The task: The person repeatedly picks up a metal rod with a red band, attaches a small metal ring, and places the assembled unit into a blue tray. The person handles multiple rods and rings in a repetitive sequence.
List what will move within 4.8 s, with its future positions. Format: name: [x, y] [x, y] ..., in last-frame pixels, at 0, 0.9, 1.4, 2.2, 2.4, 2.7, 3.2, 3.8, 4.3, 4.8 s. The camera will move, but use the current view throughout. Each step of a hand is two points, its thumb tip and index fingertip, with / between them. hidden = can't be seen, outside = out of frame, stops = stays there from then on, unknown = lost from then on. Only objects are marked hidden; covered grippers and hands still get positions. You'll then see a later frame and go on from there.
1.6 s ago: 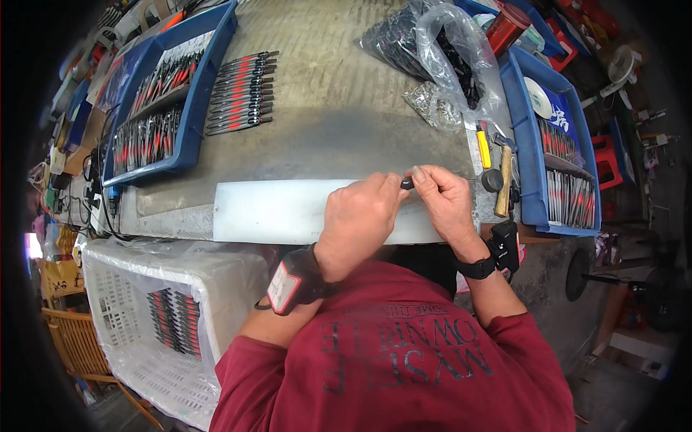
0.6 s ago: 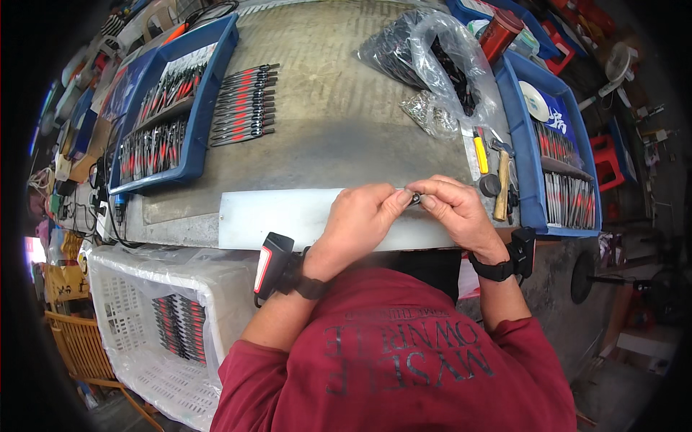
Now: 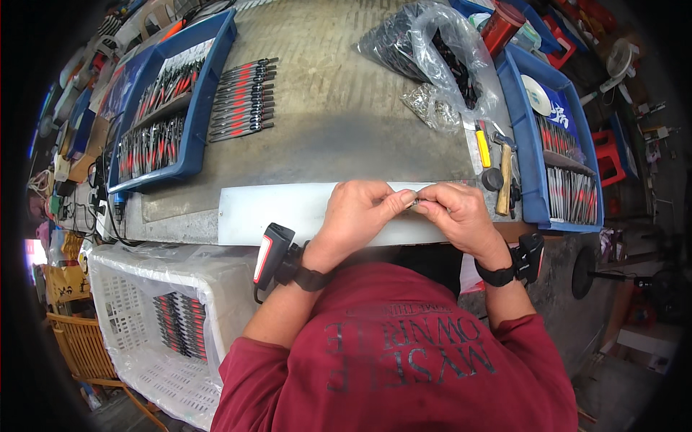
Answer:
assembled red-banded metal tool with black cap: [412, 202] [409, 204] [409, 202] [407, 211] [404, 210] [407, 207] [371, 172] [251, 135] stops
left hand: [410, 195]/[394, 206] [406, 200]/[388, 206] [407, 190]/[387, 207] [417, 206]/[393, 208] [417, 203]/[393, 207] [417, 199]/[390, 206] [379, 168]/[357, 178] [260, 148]/[254, 139] [257, 150]/[255, 143] [250, 147]/[254, 140]
right hand: [418, 206]/[419, 197] [413, 208]/[416, 199] [421, 209]/[418, 199] [419, 212]/[418, 205] [420, 210]/[418, 203] [420, 204]/[419, 198] [419, 200]/[417, 183] [420, 200]/[416, 189] stops

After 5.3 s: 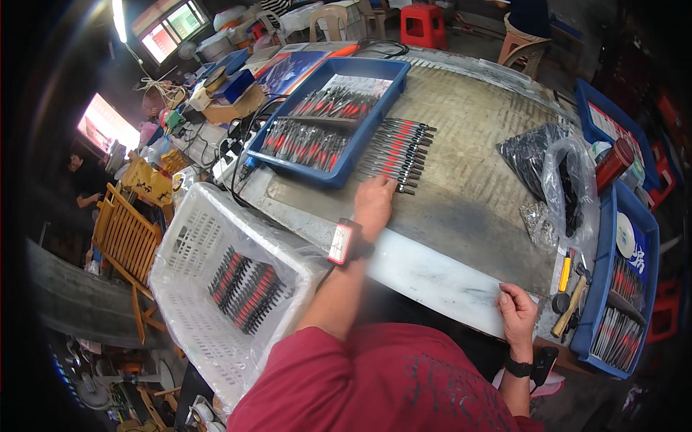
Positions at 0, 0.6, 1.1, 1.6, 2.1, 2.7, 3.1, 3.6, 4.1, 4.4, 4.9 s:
metal rod with red band: hidden hidden hidden hidden hidden hidden hidden hidden [451, 139] [498, 231] [516, 260]
left hand: [387, 191]/[393, 187] [399, 186]/[399, 186] [400, 159]/[399, 156] [377, 118]/[375, 112] [319, 133]/[321, 134] [338, 152]/[337, 153] [333, 146]/[333, 148] [325, 133]/[320, 132] [457, 139]/[454, 147] [507, 228]/[503, 232] [501, 264]/[520, 258]
right hand: [501, 297]/[500, 289] [509, 292]/[508, 282] [512, 288]/[513, 275] [512, 286]/[511, 275] [514, 285]/[514, 274] [515, 287]/[515, 276] [516, 286]/[514, 278] [508, 292]/[506, 284] [501, 291]/[498, 287] [503, 280]/[496, 278] [515, 287]/[508, 298]

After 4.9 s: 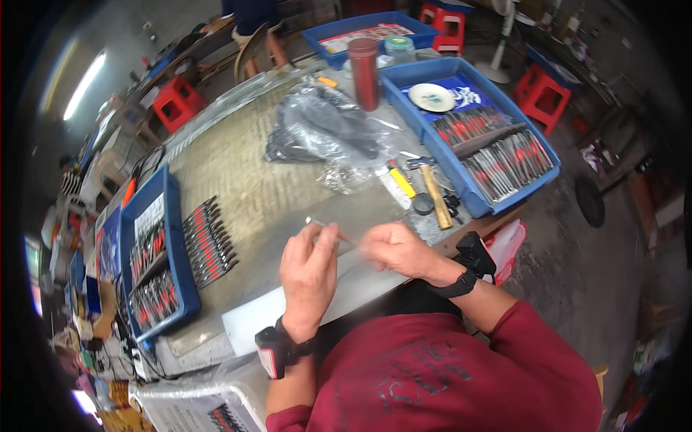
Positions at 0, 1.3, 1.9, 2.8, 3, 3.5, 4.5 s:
metal rod with red band: [333, 232] [346, 251] [345, 261] [356, 271] [357, 269] [361, 269] [361, 275]
metal rod with red band: hidden hidden [483, 163] [367, 264] [367, 264] [367, 267] [364, 274]
left hand: [328, 246]/[332, 229] [350, 258]/[346, 246] [348, 258]/[348, 252] [353, 256]/[359, 256] [351, 256]/[359, 256] [355, 258]/[362, 259] [360, 262]/[363, 271]
right hand: [358, 248]/[363, 260] [483, 182]/[483, 182] [482, 175]/[490, 174] [371, 275]/[371, 271] [372, 273]/[368, 272] [370, 273]/[366, 272] [373, 265]/[376, 266]

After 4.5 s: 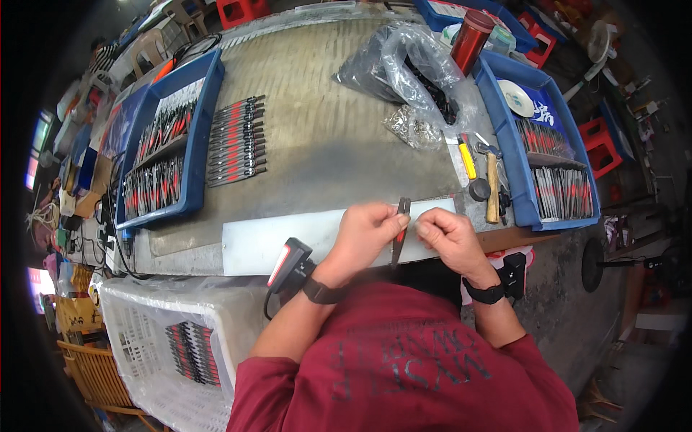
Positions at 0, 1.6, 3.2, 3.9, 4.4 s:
metal rod with red band: [399, 232] [395, 195] [394, 209] [394, 204] [396, 209]
metal rod with red band: [402, 233] [398, 195] [396, 212] [397, 206] [397, 212]
black plastic sleeve cap: hidden hidden [452, 122] [433, 187] [425, 200]
left hand: [405, 220]/[402, 229] [396, 202]/[391, 191] [392, 218]/[383, 217] [391, 214]/[386, 201] [392, 220]/[387, 210]
right hand: [416, 228]/[415, 230] [402, 182]/[407, 197] [451, 123]/[455, 121] [443, 171]/[439, 172] [438, 196]/[434, 189]

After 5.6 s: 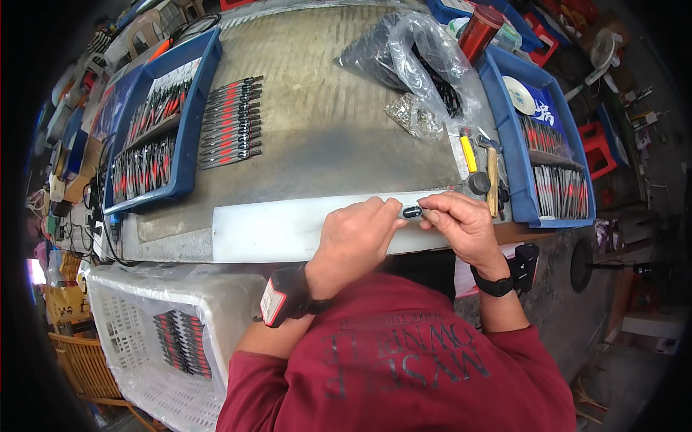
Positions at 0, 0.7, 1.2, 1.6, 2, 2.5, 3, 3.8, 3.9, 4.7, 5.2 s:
metal rod with red band: [401, 214] [404, 221] [405, 215] [404, 215] [398, 203] [393, 206] [400, 230] [414, 233] [414, 234] [411, 227] [403, 214]
metal rod with red band: [402, 215] [405, 222] [406, 216] [405, 216] [399, 204] [394, 207] [401, 231] [415, 234] [415, 235] [412, 228] [404, 215]
black plastic sleeve cap: [412, 212] [413, 220] [415, 214] [414, 213] [406, 202] [401, 203] [408, 229] [422, 232] [422, 234] [419, 227] [411, 213]
left hand: [397, 221]/[394, 210] [397, 229]/[397, 216] [398, 226]/[399, 208] [405, 225]/[398, 213] [392, 215]/[391, 199] [387, 214]/[385, 200] [395, 237]/[394, 227] [409, 240]/[409, 230] [409, 241]/[409, 231] [406, 235]/[402, 229] [398, 222]/[398, 211]
right hand: [427, 214]/[422, 202] [421, 223]/[418, 210] [425, 216]/[426, 207] [423, 216]/[423, 203] [427, 206]/[424, 184] [421, 210]/[419, 189] [415, 238]/[420, 226] [428, 239]/[435, 228] [427, 239]/[435, 228] [424, 232]/[427, 219] [427, 222]/[427, 199]

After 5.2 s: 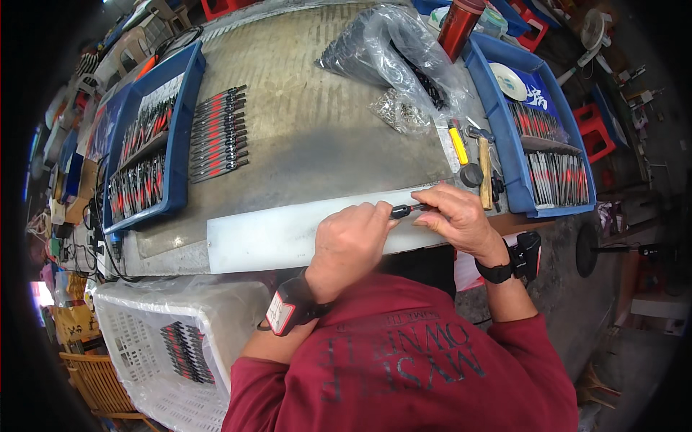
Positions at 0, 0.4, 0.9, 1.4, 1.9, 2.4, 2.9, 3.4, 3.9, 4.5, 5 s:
metal rod with red band: [391, 214] [384, 209] [374, 205] stops
metal rod with red band: [393, 215] [385, 210] [375, 206] stops
black plastic sleeve cap: [400, 212] [393, 207] [382, 203] stops
left hand: [387, 222]/[385, 211] [379, 219]/[377, 206] [372, 215]/[366, 209] [371, 217]/[364, 209] [372, 219]/[362, 218] [373, 218]/[363, 217] [377, 216]/[364, 215] [377, 218]/[365, 215] [376, 219]/[366, 213] [375, 217]/[365, 216] [373, 218]/[362, 218]
right hand: [417, 220]/[415, 197] [419, 208]/[416, 190] [429, 178]/[427, 166] [421, 124]/[421, 119] [416, 122]/[416, 125] [417, 122]/[420, 124] [393, 199]/[398, 197] [391, 199]/[396, 197] [389, 202]/[395, 200] [388, 203]/[397, 201] [422, 129]/[426, 129]

